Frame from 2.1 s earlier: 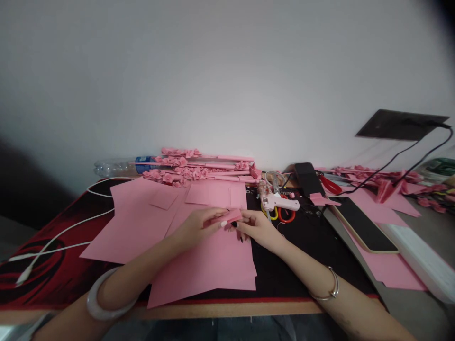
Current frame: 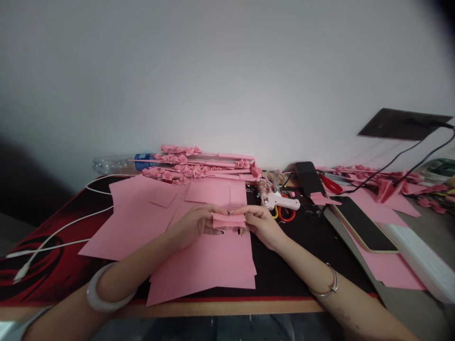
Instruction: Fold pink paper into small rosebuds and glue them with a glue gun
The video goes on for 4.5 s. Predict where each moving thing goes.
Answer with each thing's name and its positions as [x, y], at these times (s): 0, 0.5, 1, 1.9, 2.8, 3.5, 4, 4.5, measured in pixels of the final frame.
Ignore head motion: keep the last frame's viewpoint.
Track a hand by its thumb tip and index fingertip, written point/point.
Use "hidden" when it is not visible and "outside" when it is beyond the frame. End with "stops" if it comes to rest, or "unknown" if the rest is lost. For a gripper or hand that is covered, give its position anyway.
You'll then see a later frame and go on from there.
small pink paper square: [229, 221] [227, 222] [227, 222] [227, 223] [227, 223] [226, 226] [226, 231] [223, 232]
left hand: [220, 214]/[226, 215] [225, 221]/[230, 215] [224, 221]/[229, 215] [225, 222]/[230, 218] [224, 224]/[228, 220] [224, 226]/[224, 231] [225, 231]/[220, 238] [224, 233]/[220, 239]
right hand: [241, 218]/[234, 215] [232, 223]/[226, 212] [233, 222]/[226, 211] [232, 222]/[227, 214] [234, 222]/[227, 213] [233, 223]/[227, 221] [230, 227]/[231, 232] [234, 229]/[232, 235]

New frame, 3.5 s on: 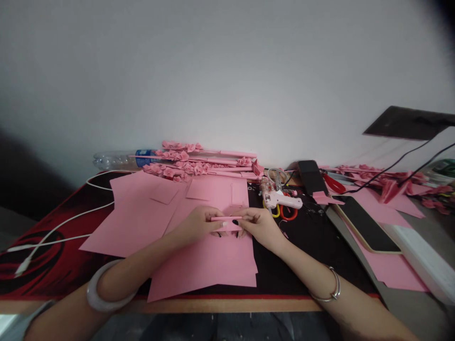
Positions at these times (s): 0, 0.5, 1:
right hand: [235, 221]/[229, 219] [232, 225]/[233, 230] [236, 227]/[234, 233]

